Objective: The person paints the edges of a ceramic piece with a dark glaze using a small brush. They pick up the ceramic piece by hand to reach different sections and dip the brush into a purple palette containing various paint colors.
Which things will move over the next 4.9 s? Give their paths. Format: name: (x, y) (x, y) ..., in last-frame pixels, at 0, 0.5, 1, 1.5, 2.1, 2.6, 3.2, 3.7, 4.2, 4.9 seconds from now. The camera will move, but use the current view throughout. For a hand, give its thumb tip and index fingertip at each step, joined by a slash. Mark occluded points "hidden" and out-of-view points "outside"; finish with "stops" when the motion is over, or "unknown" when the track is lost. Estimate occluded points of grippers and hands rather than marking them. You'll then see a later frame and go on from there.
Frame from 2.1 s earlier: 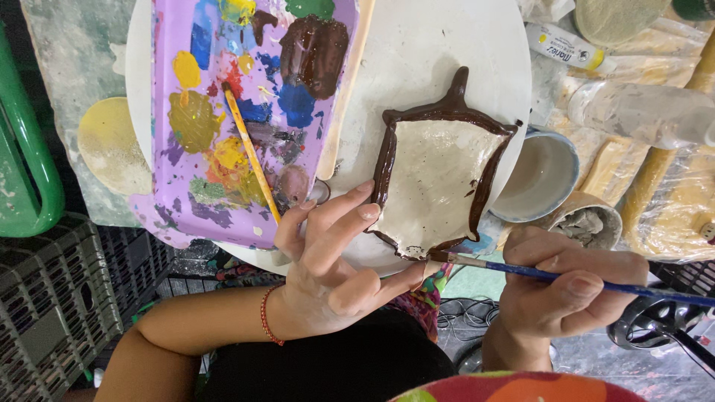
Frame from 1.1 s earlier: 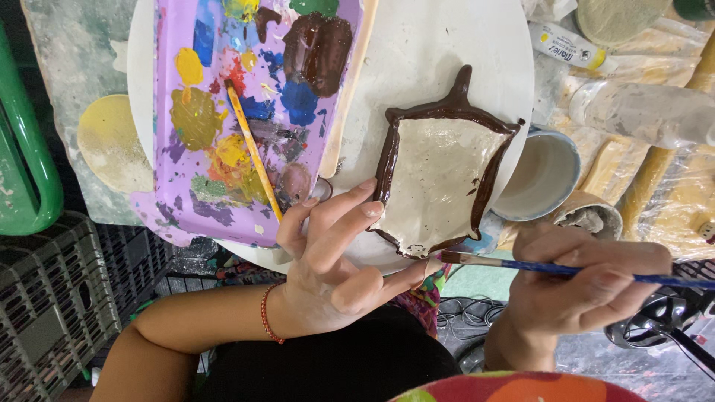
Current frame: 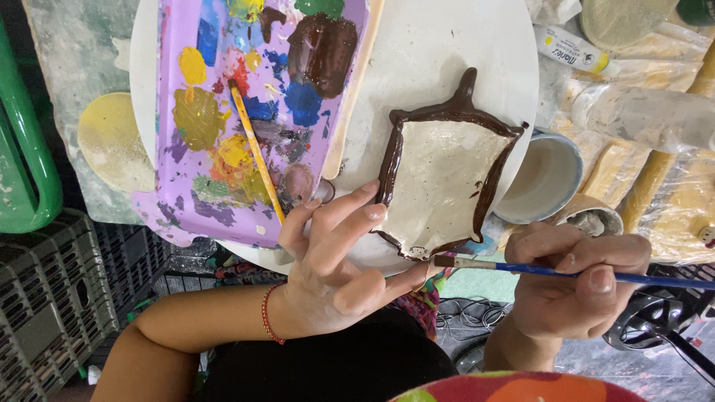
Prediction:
blue-handled paintbrush: (579, 274) (579, 267) (579, 263) (584, 264) (473, 325) (444, 311) (451, 312) (454, 315) (455, 329) (452, 331)
left hand: (421, 263)/(381, 274) (425, 262)/(385, 272) (427, 262)/(386, 274) (429, 260)/(382, 273) (429, 264)/(383, 283) (436, 262)/(374, 291) (428, 265)/(376, 291) (422, 262)/(375, 291) (428, 264)/(372, 296) (423, 261)/(375, 291)
right hand: (608, 263)/(580, 247) (601, 250)/(577, 238) (613, 250)/(582, 238) (621, 249)/(595, 238) (460, 322)/(500, 331) (434, 308)/(457, 315) (436, 297)/(462, 313) (434, 300)/(462, 318) (433, 310)/(470, 335) (433, 313)/(466, 335)

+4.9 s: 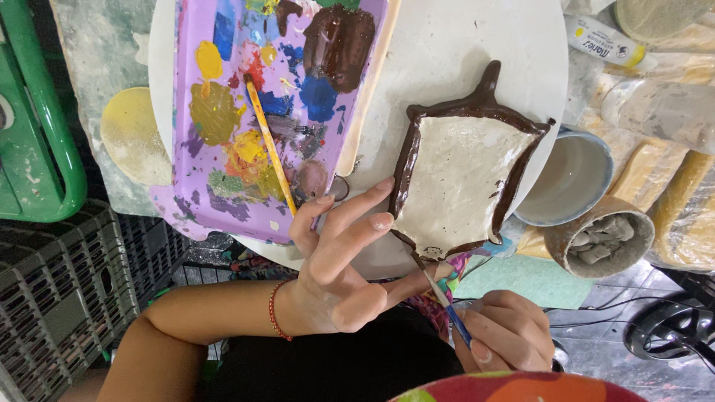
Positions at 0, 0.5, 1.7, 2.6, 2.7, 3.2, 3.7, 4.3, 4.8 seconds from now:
blue-handled paintbrush: (463, 333) (459, 328) (524, 332) (567, 213) (522, 211) (459, 218) (666, 279) (613, 279) (585, 278)
white ceramic dish with brown rim: (459, 178) (458, 177) (459, 177) (455, 174) (455, 174) (455, 174) (480, 172) stops
left hand: (434, 260)/(382, 289) (439, 262)/(383, 288) (436, 261)/(384, 282) (434, 331)/(370, 330) (434, 323)/(382, 311) (433, 314)/(389, 307) (436, 298)/(393, 290) (423, 265)/(394, 277) (422, 265)/(385, 284)
right hand: (443, 314)/(477, 338) (444, 315)/(472, 334) (564, 357)/(561, 326) (522, 170)/(553, 186) (458, 146)/(493, 160) (391, 143)/(417, 160) outside/(676, 292) (612, 288)/(598, 262) (583, 290)/(567, 263)

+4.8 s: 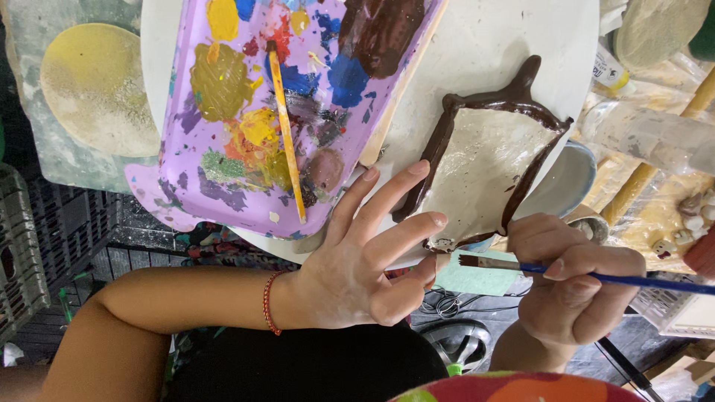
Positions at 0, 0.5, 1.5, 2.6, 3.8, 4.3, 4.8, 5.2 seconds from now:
blue-handled paintbrush: (592, 276) (598, 276) (580, 280) (573, 283) (572, 284) (577, 284) stops
left hand: (433, 258)/(404, 277) (428, 257)/(408, 275) (426, 260)/(392, 277) (420, 264)/(392, 281) (424, 264)/(398, 276) (421, 262)/(390, 280) (420, 258)/(385, 281) (417, 257)/(387, 280)
right hand: (596, 287)/(570, 261) (609, 288)/(580, 266) (581, 290)/(562, 260) (576, 294)/(555, 268) (576, 297)/(558, 268) (580, 294)/(563, 268) (581, 292)/(563, 266) (586, 291)/(569, 265)

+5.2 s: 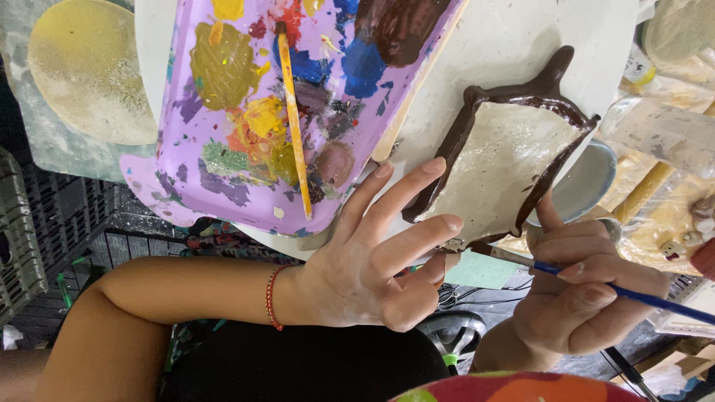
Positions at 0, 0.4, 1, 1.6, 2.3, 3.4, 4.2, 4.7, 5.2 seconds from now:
blue-handled paintbrush: (601, 286) (602, 285) (604, 283) (604, 291) (602, 287) (631, 276) (618, 295) (677, 265) outside
white ceramic dish with brown rim: (506, 164) (506, 163) (508, 165) (504, 166) (503, 165) (509, 168) (541, 192) (553, 173) (572, 189)
left hand: (428, 254)/(396, 278) (431, 255)/(393, 276) (433, 263)/(396, 278) (431, 258)/(396, 277) (433, 251)/(401, 276) (452, 263)/(425, 274) (515, 348)/(512, 256) (481, 317)/(486, 228) (461, 352)/(461, 217)
right hand: (609, 297)/(588, 267) (609, 295)/(591, 264) (615, 293)/(593, 263) (626, 304)/(599, 272) (610, 298)/(589, 267) (673, 286)/(632, 258) (640, 303)/(608, 295) (693, 263)/(672, 266) outside

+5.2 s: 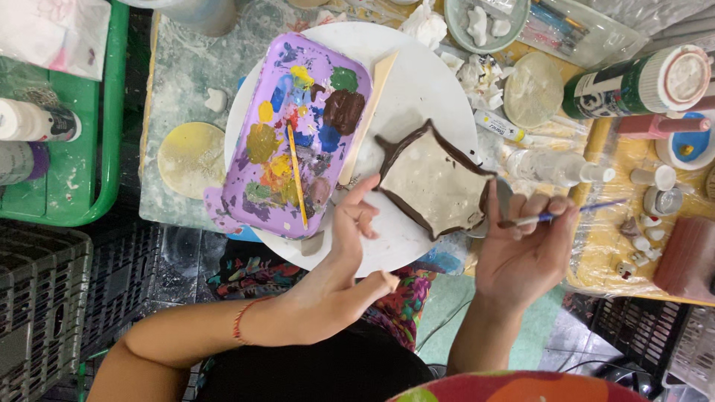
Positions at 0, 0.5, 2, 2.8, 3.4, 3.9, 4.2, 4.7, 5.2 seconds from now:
blue-handled paintbrush: (559, 213) (561, 195) (411, 179) (523, 240) (563, 262) (558, 246) (559, 246) (556, 249) (553, 254)
white ceramic dish with brown rim: (433, 181) (426, 189) hidden (428, 198) (423, 192) stops
left hand: (390, 282)/(374, 197) (367, 328)/(346, 286) (405, 239)/(387, 187) (410, 247)/(385, 222) (422, 231)/(388, 209) stops
right hand: (574, 215)/(549, 221) (584, 197)/(559, 196) (366, 153)/(369, 145) (499, 217)/(515, 220) (546, 261)/(539, 256) (536, 242)/(526, 242) stops

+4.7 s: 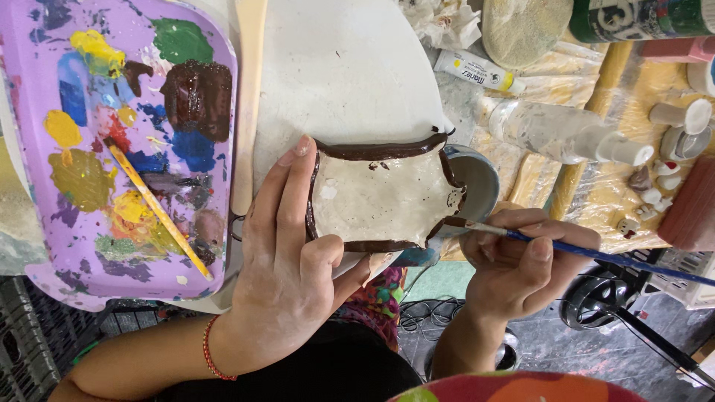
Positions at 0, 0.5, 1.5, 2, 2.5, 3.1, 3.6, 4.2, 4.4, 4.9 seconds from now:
blue-handled paintbrush: (579, 251) (575, 263) (572, 262) (570, 259) (570, 259) (569, 262) (569, 255) (569, 253) (569, 256) (569, 260)
right hand: (552, 242)/(540, 234) (553, 255)/(542, 239) (552, 255)/(546, 237) (551, 250)/(536, 238) (549, 248)/(537, 237) (550, 257)/(540, 239) (551, 249)/(534, 235) (550, 247)/(540, 232) (557, 251)/(542, 234) (555, 256)/(551, 238)

